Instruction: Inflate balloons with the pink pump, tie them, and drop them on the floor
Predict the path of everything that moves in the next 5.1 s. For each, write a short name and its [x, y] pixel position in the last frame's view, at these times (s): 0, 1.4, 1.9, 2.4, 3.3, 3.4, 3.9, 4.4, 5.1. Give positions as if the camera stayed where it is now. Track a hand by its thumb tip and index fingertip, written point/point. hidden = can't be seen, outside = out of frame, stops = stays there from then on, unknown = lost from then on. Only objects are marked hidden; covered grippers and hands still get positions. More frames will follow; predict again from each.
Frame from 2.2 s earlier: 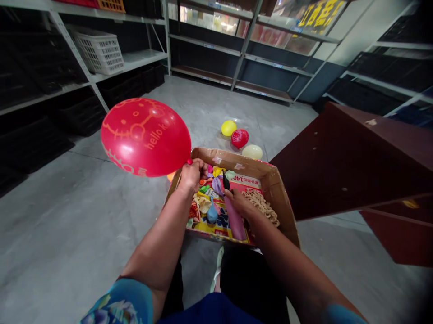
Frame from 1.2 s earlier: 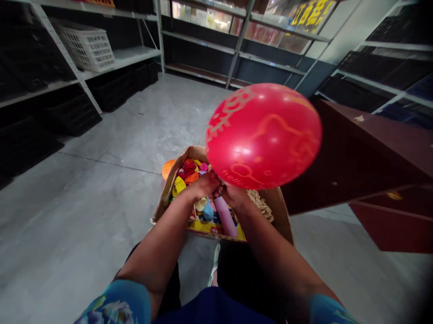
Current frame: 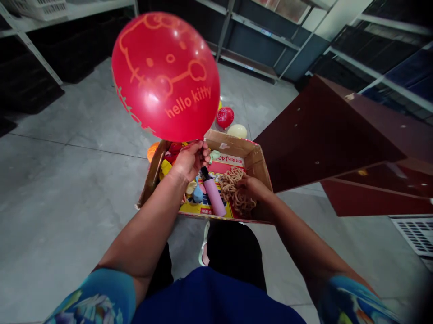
red Hello Kitty balloon: [166, 77] [223, 127] [237, 137] [226, 144] [177, 109] [179, 113] [203, 118] [205, 123] [203, 120]
short piece of beige string: hidden [224, 151] [199, 161] [206, 149] [206, 147] [203, 145] [204, 155] [207, 151] [210, 151]
left hand: [204, 143]/[205, 147] [218, 157]/[219, 166] [212, 153]/[212, 161] [206, 148]/[214, 161] [208, 147]/[206, 148] [205, 146]/[204, 148] [202, 147]/[203, 158] [205, 149]/[207, 159] [210, 148]/[211, 158]
right hand: [241, 191]/[239, 191] [231, 145]/[237, 152] [188, 147]/[189, 158] [187, 187]/[191, 198] [200, 157]/[199, 159] [201, 156]/[201, 160] [209, 155]/[202, 154] [211, 148]/[207, 148] [213, 149]/[212, 150]

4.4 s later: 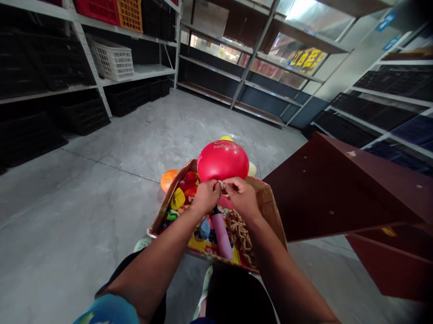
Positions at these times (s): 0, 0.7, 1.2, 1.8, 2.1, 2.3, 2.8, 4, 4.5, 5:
red Hello Kitty balloon: [223, 162] [221, 160] [229, 162] [222, 157] [226, 158] [231, 159] [225, 159] [208, 171] [227, 147] [258, 152]
short piece of beige string: [222, 186] [224, 187] [221, 188] [225, 188] [222, 189] [225, 186] [228, 186] [231, 198] [245, 169] [248, 166]
left hand: [220, 183]/[221, 193] [225, 184]/[225, 193] [219, 184]/[219, 192] [224, 185]/[223, 195] [222, 184]/[223, 192] [223, 184]/[225, 191] [227, 185]/[224, 194] [232, 199]/[231, 201] [209, 176]/[208, 170] [193, 169]/[192, 165]
right hand: [226, 184]/[222, 184] [228, 185]/[226, 186] [225, 186]/[222, 189] [228, 185]/[227, 186] [226, 189]/[224, 190] [230, 187]/[228, 182] [236, 182]/[234, 183] [235, 181]/[233, 183] [258, 160]/[258, 161] [258, 164]/[260, 164]

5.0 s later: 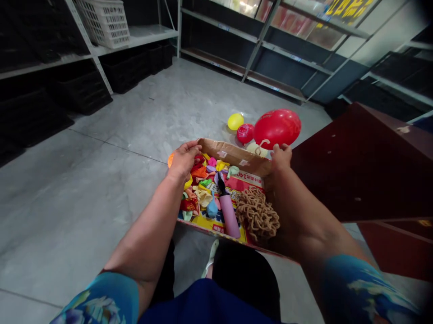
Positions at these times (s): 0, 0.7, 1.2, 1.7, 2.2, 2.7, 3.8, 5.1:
red Hello Kitty balloon: [277, 129] [220, 119] stops
pink hand pump: [228, 212] [228, 212] [228, 212] [229, 213] [233, 205] [228, 205] [232, 209] [229, 209]
red balloon with gold floral print: hidden [198, 195] [226, 181] [204, 158] [184, 149] [185, 148] [190, 151] [195, 155]
left hand: [200, 149]/[198, 144] [198, 147]/[201, 147] [224, 186]/[229, 171] [216, 157]/[218, 156] [191, 143]/[192, 137] [198, 144]/[199, 141] [203, 146]/[205, 145] [211, 151]/[211, 153]
right hand: [273, 144]/[276, 144] [203, 193]/[201, 197] [232, 174]/[227, 176] [222, 192]/[229, 186] [232, 213]/[233, 188] [231, 222]/[231, 191] [229, 219]/[230, 189] [226, 218]/[224, 197]

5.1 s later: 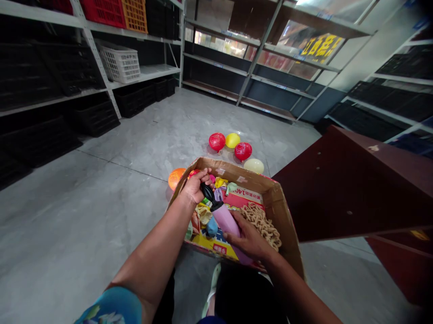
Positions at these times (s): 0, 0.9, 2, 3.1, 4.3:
pink hand pump: [228, 224] [222, 217] [216, 207] [227, 215] [225, 216]
red balloon with gold floral print: [195, 173] [189, 174] [163, 152] [149, 147] [159, 147]
left hand: [209, 169]/[209, 171] [205, 172]/[206, 170] [187, 167]/[182, 166] [179, 163]/[174, 165] [189, 165]/[183, 169]
right hand: [225, 234]/[223, 212] [219, 231]/[219, 202] [220, 226]/[224, 213] [235, 233]/[234, 224] [234, 236]/[230, 222]

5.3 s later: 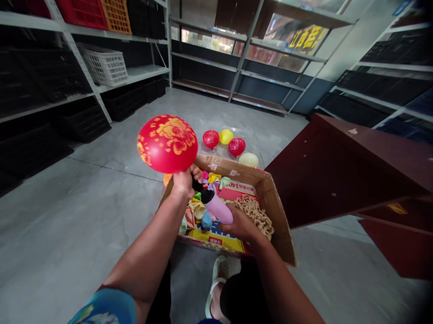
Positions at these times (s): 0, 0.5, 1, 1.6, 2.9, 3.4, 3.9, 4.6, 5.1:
pink hand pump: [216, 206] [230, 213] [220, 206] [226, 210] [220, 206] [227, 212] [221, 208] [218, 207] [230, 213]
red balloon with gold floral print: [167, 144] [139, 142] [174, 147] [146, 141] [165, 143] [142, 140] [153, 138] [166, 146] [132, 139]
left hand: [195, 165]/[189, 171] [176, 160]/[170, 165] [203, 170]/[198, 174] [185, 163]/[178, 166] [197, 168]/[192, 172] [183, 164]/[178, 167] [188, 165]/[183, 169] [197, 170]/[192, 176] [176, 163]/[171, 166]
right hand: [222, 226]/[219, 213] [238, 231]/[232, 219] [226, 227]/[221, 213] [234, 228]/[229, 217] [226, 226]/[223, 214] [236, 231]/[230, 219] [229, 229]/[226, 217] [224, 226]/[222, 215] [239, 230]/[233, 218]

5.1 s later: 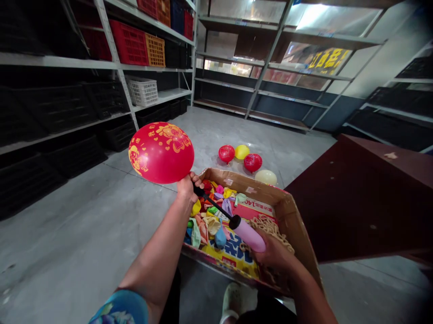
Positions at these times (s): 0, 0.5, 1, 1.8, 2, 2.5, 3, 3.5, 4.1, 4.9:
pink hand pump: [246, 232] [233, 223] [244, 233] [244, 233] [234, 226] [245, 234] [233, 224] [239, 230] [242, 233] [236, 226]
red balloon with gold floral print: [162, 152] [185, 157] [167, 153] [166, 152] [183, 155] [164, 150] [185, 153] [171, 153] [166, 151] [196, 158]
left hand: [196, 176]/[191, 178] [212, 183]/[208, 187] [201, 178]/[196, 180] [201, 178]/[196, 180] [212, 183]/[207, 187] [199, 176]/[194, 178] [212, 182]/[208, 186] [204, 180]/[199, 182] [202, 178]/[197, 181] [223, 189]/[218, 195]
right hand: [256, 254]/[248, 238] [239, 246]/[236, 234] [253, 255]/[246, 241] [254, 257]/[245, 242] [241, 249]/[237, 235] [253, 258]/[247, 244] [238, 247]/[234, 233] [247, 253]/[241, 241] [248, 256]/[242, 242] [226, 224]/[226, 217]

